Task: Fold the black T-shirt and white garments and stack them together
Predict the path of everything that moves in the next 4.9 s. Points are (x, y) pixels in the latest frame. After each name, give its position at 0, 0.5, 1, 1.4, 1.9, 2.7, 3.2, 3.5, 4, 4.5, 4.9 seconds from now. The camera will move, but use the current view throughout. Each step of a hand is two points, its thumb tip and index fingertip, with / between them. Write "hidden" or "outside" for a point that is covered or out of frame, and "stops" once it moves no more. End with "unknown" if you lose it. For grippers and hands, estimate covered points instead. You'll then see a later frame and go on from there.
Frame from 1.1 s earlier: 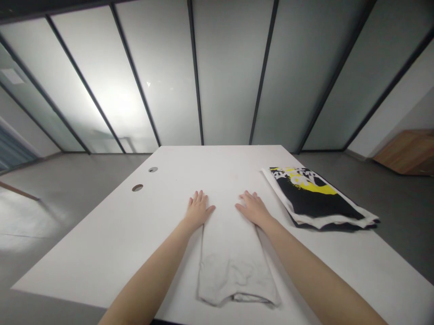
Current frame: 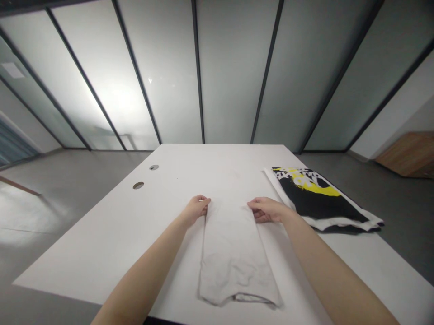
white folded garment: (233, 247) (233, 247) (232, 245) (231, 230) (231, 222) (228, 212) (226, 199) (229, 208) (228, 225) (230, 237) (230, 240)
left hand: (214, 199)/(207, 201) (216, 201)/(210, 206) (217, 200)/(210, 210) (212, 196)/(211, 195) (210, 197)/(201, 187) (218, 218)/(220, 216) (215, 218)/(214, 213) (211, 201)/(214, 207) (225, 216)/(222, 217) (221, 211)/(216, 199) (217, 205)/(214, 195)
right hand: (244, 206)/(249, 206) (245, 204)/(248, 209) (242, 203)/(243, 205) (243, 201)/(243, 190) (242, 203)/(239, 194) (244, 223)/(235, 216) (240, 216)/(235, 211) (246, 204)/(244, 209) (230, 214)/(228, 215) (230, 207)/(231, 197) (232, 210)/(232, 199)

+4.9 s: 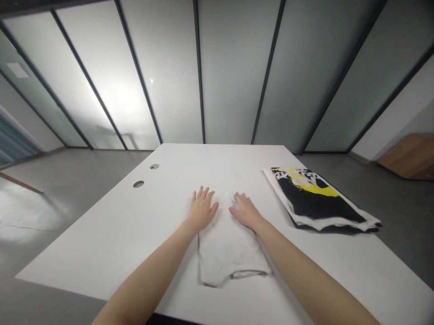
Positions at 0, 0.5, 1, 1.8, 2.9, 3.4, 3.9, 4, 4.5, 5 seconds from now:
white folded garment: (228, 238) (224, 256) (210, 219) (206, 210) (313, 186) (311, 187) stops
left hand: (216, 204)/(213, 194) (216, 210)/(210, 216) (189, 188)/(185, 195) (184, 188)/(184, 192) (188, 189)/(190, 194) (191, 194)/(192, 195) (210, 201)/(207, 189) stops
right hand: (230, 209)/(231, 198) (220, 215)/(220, 205) (232, 203)/(229, 206) (222, 199)/(213, 201) (334, 195)/(326, 181) unknown

